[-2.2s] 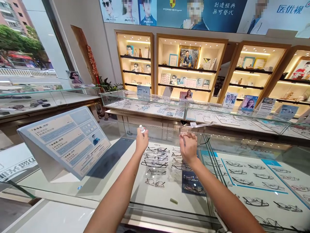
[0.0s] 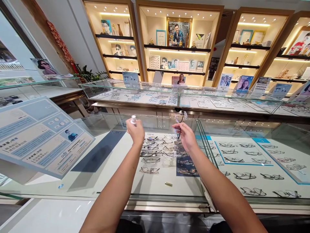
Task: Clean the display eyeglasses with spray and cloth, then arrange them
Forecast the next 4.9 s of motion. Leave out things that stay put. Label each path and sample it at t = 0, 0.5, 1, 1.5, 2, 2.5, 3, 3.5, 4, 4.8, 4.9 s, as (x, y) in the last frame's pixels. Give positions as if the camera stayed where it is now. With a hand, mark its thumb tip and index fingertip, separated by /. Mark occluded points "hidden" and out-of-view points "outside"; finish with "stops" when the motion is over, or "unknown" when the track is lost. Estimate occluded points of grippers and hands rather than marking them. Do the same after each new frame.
small white spray bottle: (134, 121) (119, 130) (120, 131) stops
black half-rim eyeglasses: (179, 124) (180, 124) (183, 123) (194, 117) (197, 114) (198, 115) (191, 119) (185, 123) (180, 124) (178, 127) (179, 127)
cream cleaning cloth: (208, 195) (208, 195) (208, 195) (208, 195) (212, 193) (200, 174) (173, 129) (177, 133) (175, 136) stops
left hand: (139, 121)/(135, 121) (127, 131)/(123, 129) (127, 130)/(118, 128) (187, 148)/(187, 152) (215, 209)/(215, 201) (198, 163)/(199, 165) (172, 124)/(171, 124) (173, 127)/(176, 130) (179, 132)/(180, 131) stops
right hand: (180, 125)/(177, 127) (182, 124)/(179, 126) (183, 123)/(181, 125) (194, 117)/(192, 118) (199, 114)/(197, 115) (200, 112)/(199, 113) (192, 118)/(189, 119) (185, 123)/(182, 125) (181, 126)/(178, 128) stops

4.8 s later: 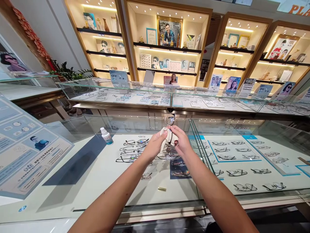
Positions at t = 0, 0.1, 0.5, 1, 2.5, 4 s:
black half-rim eyeglasses: (170, 127) (171, 128) (171, 128) (171, 128) (164, 133) (164, 131)
cream cleaning cloth: (165, 137) (166, 138) (166, 138) (161, 137) (158, 132) (159, 127)
left hand: (170, 132)/(173, 132) (170, 133)/(174, 133) (171, 132)/(173, 137) (163, 126)/(164, 130) (159, 124)/(161, 129) (164, 131)/(163, 125)
right hand: (171, 127)/(169, 130) (171, 128)/(170, 129) (170, 128)/(168, 130) (171, 128)/(170, 130) (164, 135)/(162, 138) (165, 134)/(164, 139)

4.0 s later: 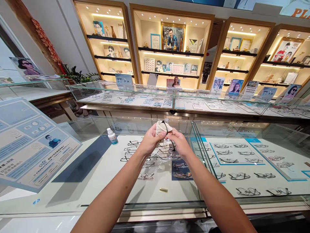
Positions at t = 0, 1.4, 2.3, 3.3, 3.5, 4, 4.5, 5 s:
black half-rim eyeglasses: (167, 132) (164, 130) (165, 136) (179, 123) (182, 123) (187, 123) (184, 117) (175, 116)
cream cleaning cloth: (162, 128) (161, 134) (161, 136) (164, 132) (168, 138) (185, 186) (190, 191) (188, 192)
left hand: (167, 132)/(166, 126) (164, 129)/(163, 131) (161, 126)/(164, 130) (159, 124)/(163, 127) (167, 132)/(167, 135) (188, 188)/(188, 174) (201, 206)/(196, 187) (181, 161)/(177, 162)
right hand: (167, 135)/(166, 139) (164, 137)/(164, 140) (165, 137)/(164, 141) (180, 126)/(178, 128) (183, 124)/(182, 126) (188, 122)/(186, 125) (185, 117)/(183, 120) (177, 118)/(175, 121)

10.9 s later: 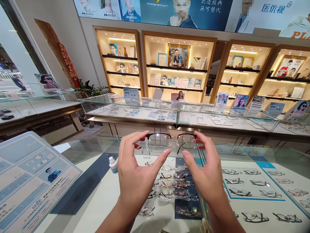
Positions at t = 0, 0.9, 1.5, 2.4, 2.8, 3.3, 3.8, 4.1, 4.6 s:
black half-rim eyeglasses: (172, 142) (175, 137) (175, 138) (180, 142) (180, 142) (179, 147) (178, 147) (178, 148) (177, 151)
left hand: (166, 147)/(148, 132) (168, 144)/(152, 128) (170, 145)/(152, 131) (171, 147)/(158, 129) (172, 146)/(160, 128) (175, 154)/(172, 135) (177, 155)/(173, 137) (177, 157)/(173, 136) (177, 160)/(174, 137)
right hand: (186, 152)/(194, 132) (188, 148)/(198, 130) (193, 147)/(199, 129) (206, 140)/(194, 133) (205, 141)/(195, 134) (186, 149)/(185, 153) (186, 151)/(185, 156) (186, 152)/(184, 157) (185, 154)/(185, 160)

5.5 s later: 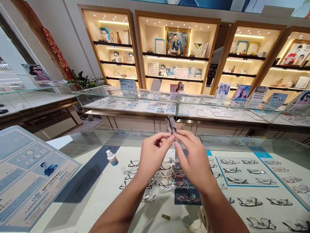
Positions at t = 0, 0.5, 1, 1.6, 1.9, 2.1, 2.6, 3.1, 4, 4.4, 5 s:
black half-rim eyeglasses: (172, 127) (178, 144) (177, 151) (177, 153) hidden hidden hidden hidden hidden hidden hidden
thin dark-framed eyeglasses: hidden hidden hidden hidden hidden (143, 186) (142, 184) (164, 198) (168, 194) (167, 196) (186, 192)
left hand: (175, 137)/(174, 139) (173, 145)/(173, 148) (172, 149)/(172, 152) (172, 149)/(171, 150) (139, 178)/(140, 181) (133, 191)/(136, 189) (135, 191)/(136, 194) (165, 204)/(163, 201) (168, 201)/(166, 197) (167, 201)/(166, 196) (173, 207)/(172, 203)
right hand: (177, 143)/(170, 136) (189, 138)/(189, 145) (192, 144)/(212, 161) (191, 147)/(211, 166) (192, 171)/(214, 192) outside outside (184, 204)/(194, 216) (172, 205)/(172, 206) (176, 202)/(176, 203) (198, 199)/(201, 198)

